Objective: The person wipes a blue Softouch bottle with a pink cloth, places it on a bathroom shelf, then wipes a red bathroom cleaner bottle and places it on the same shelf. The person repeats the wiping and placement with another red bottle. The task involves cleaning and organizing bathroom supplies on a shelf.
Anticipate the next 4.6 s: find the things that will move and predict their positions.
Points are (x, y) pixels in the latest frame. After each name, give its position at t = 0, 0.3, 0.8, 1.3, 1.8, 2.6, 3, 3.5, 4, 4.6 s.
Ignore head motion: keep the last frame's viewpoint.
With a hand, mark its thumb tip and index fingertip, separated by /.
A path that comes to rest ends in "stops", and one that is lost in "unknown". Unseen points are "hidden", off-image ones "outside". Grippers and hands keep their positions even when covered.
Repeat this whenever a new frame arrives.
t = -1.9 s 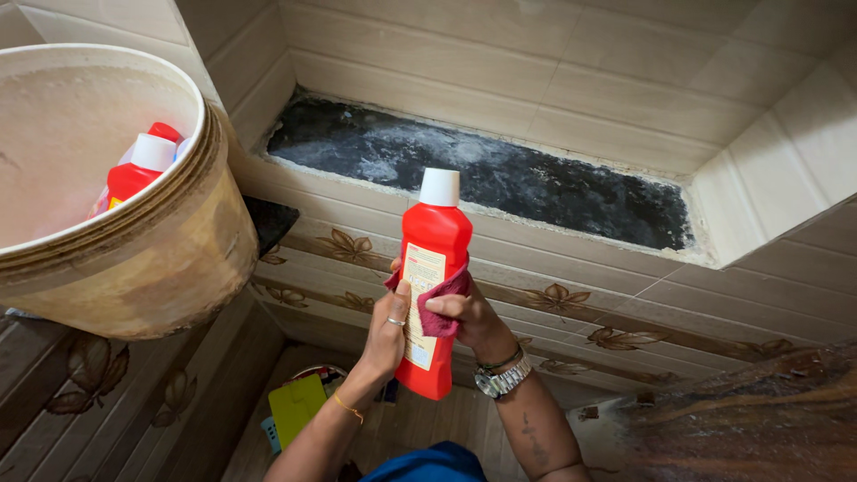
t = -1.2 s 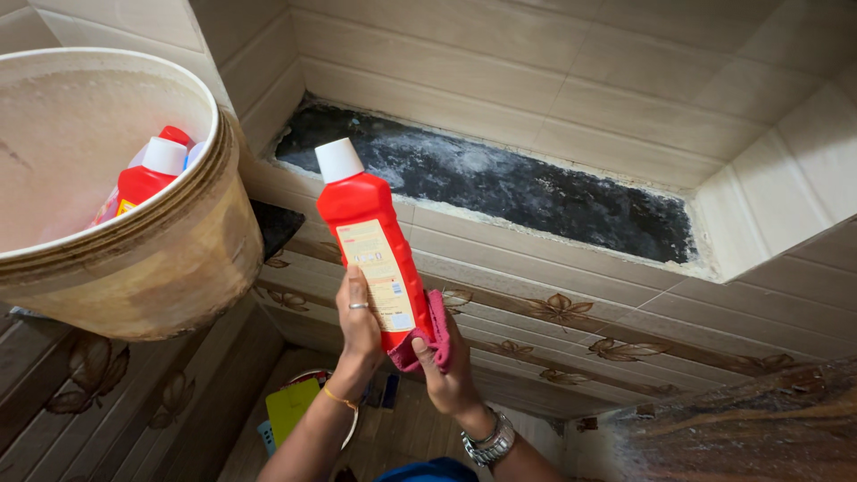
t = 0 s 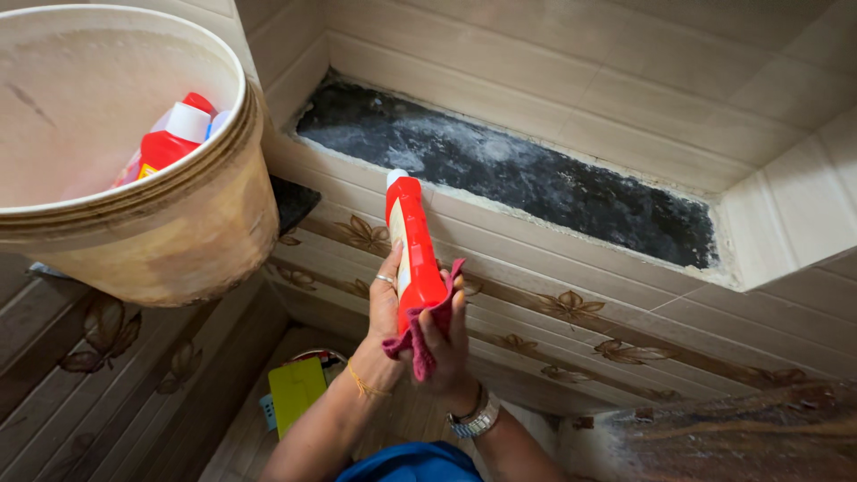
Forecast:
red bathroom cleaner bottle: (412, 254) (401, 258) (411, 258) (437, 271) (462, 307) (463, 290) (442, 290) (455, 303) (454, 307) (424, 257)
pink cloth: (426, 332) (406, 358) (432, 377) (487, 292) (489, 313) (468, 312) (473, 297) (510, 263) (486, 277) (438, 357)
left hand: (395, 243)/(425, 253) (381, 244)/(408, 251) (395, 274)/(432, 272) (432, 310)/(445, 267) (451, 340)/(468, 311) (458, 350)/(442, 289) (455, 348)/(443, 296) (423, 327)/(471, 324) (426, 328)/(469, 328) (408, 283)/(426, 264)
right hand: (402, 351)/(422, 309) (388, 371)/(405, 331) (429, 380)/(429, 326) (481, 294)/(477, 253) (481, 303)/(453, 257) (443, 301)/(457, 262) (451, 300)/(469, 246) (510, 266)/(495, 233) (463, 279)/(466, 246) (432, 347)/(459, 297)

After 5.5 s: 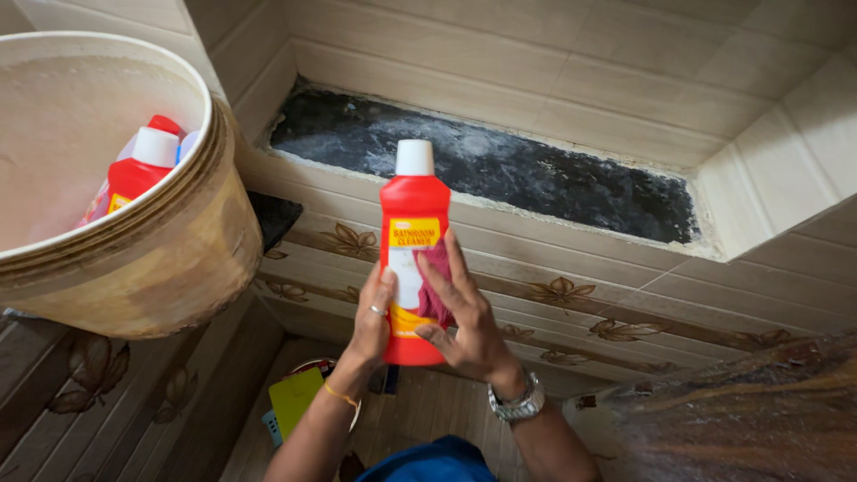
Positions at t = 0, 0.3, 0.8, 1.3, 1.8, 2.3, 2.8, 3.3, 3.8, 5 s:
red bathroom cleaner bottle: (415, 254) (378, 228) (407, 240) (412, 257) (428, 273) (424, 283) (401, 226) (402, 226) (415, 226) (395, 205)
pink cloth: (434, 281) (419, 325) (474, 269) (428, 291) (461, 208) (464, 196) (425, 264) (477, 292) (427, 315) (497, 276)
left hand: (388, 273)/(409, 252) (351, 253)/(373, 229) (379, 257)/(404, 239) (396, 275)/(408, 250) (436, 313)/(419, 274) (428, 313)/(422, 267) (403, 254)/(402, 217) (397, 226)/(425, 224) (401, 212)/(434, 211) (407, 219)/(400, 204)
right hand: (418, 319)/(425, 260) (415, 346)/(410, 309) (476, 294)/(486, 253) (433, 315)/(432, 274) (457, 233)/(459, 197) (470, 233)/(464, 188) (421, 297)/(416, 258) (462, 318)/(489, 287) (418, 331)/(434, 304) (472, 308)/(478, 279)

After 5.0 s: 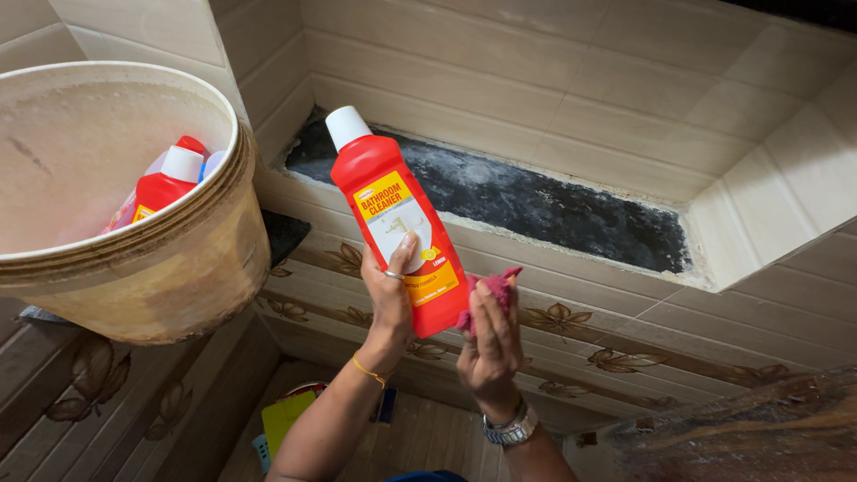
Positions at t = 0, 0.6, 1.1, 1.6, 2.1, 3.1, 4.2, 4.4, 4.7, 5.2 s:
red bathroom cleaner bottle: (396, 228) (392, 224) (451, 267) (447, 322) (443, 338) (400, 268) (409, 276) (406, 282) (411, 277) (412, 278)
pink cloth: (490, 295) (496, 304) (468, 300) (496, 273) (476, 299) (441, 345) (446, 348) (452, 352) (477, 348) (472, 346)
left hand: (407, 240)/(401, 227) (398, 238)/(400, 223) (441, 287)/(446, 261) (422, 305)/(464, 321) (419, 325)/(459, 351) (379, 279)/(395, 269) (384, 307)/(432, 260) (388, 313)/(429, 277) (405, 310)/(438, 261) (389, 278)/(444, 262)
right hand: (467, 325)/(473, 297) (481, 333)/(488, 302) (468, 313)/(483, 275) (504, 279)/(470, 237) (488, 306)/(457, 272) (426, 361)/(443, 308) (420, 394)/(443, 378) (431, 399)/(452, 378) (450, 396)/(479, 370) (452, 381)/(441, 384)

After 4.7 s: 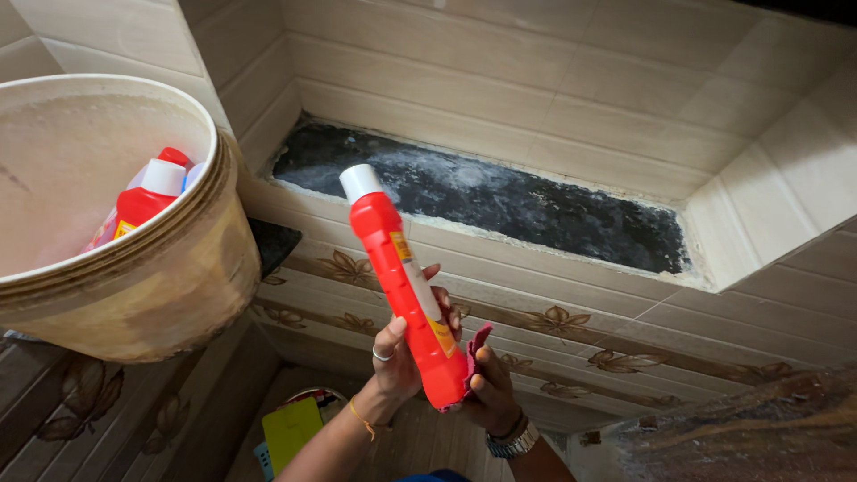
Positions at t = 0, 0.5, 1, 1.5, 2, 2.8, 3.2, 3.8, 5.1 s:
red bathroom cleaner bottle: (404, 287) (405, 287) (407, 283) (407, 281) (411, 265) (424, 337) (412, 333) (370, 293) (715, 188)
pink cloth: (474, 356) (470, 354) (458, 355) (441, 364) (452, 348) (476, 280) (447, 331) (411, 392) (710, 320)
left hand: (397, 322)/(433, 269) (381, 288)/(438, 270) (378, 278)/(438, 269) (380, 274)/(433, 263) (367, 275)/(439, 266) (398, 339)/(457, 340) (394, 345)/(431, 329) (359, 294)/(377, 292) (702, 192)/(689, 207)
right hand: (448, 405)/(476, 380) (449, 390)/(437, 394) (431, 379)/(433, 372) (436, 374)/(436, 357) (436, 369)/(429, 342) (492, 274)/(457, 244) (464, 310)/(426, 310) (416, 367)/(410, 380) (647, 312)/(661, 286)

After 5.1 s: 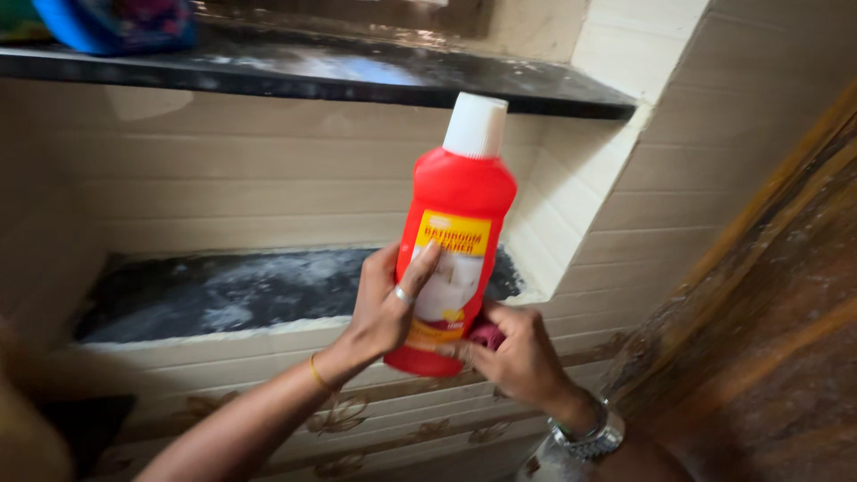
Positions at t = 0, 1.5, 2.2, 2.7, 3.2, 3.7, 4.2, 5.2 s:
red bathroom cleaner bottle: (450, 241) outside outside outside stops
pink cloth: (486, 333) (667, 77) (675, 73) (667, 75) (668, 74) (665, 77) (662, 84) hidden
left hand: (433, 251)/(441, 258) (643, 28)/(617, 17) (630, 65)/(615, 25) (623, 68)/outside (627, 69)/outside (621, 78)/(593, 5) (616, 80)/(591, 12) (608, 80)/outside
right hand: (445, 345)/(451, 320) (638, 49)/(658, 68) (631, 79)/(668, 74) (631, 78)/(661, 67) (635, 74)/(666, 56) (634, 77)/(663, 61) (640, 78)/(660, 66) outside

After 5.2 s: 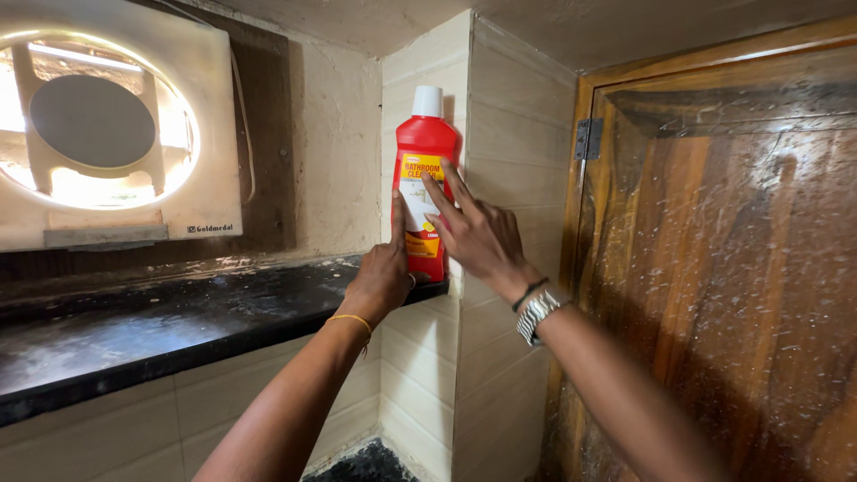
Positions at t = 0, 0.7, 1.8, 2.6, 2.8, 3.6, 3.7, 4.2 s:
left hand: (412, 277)/(388, 193) (406, 272)/(394, 194) (409, 270)/(388, 189) (420, 279)/(367, 204) (426, 283)/(374, 216) outside unknown
right hand: (432, 220)/(426, 176) (421, 228)/(415, 177) (437, 271)/(430, 231) (451, 303)/(451, 270) (445, 315)/(446, 282) outside outside outside

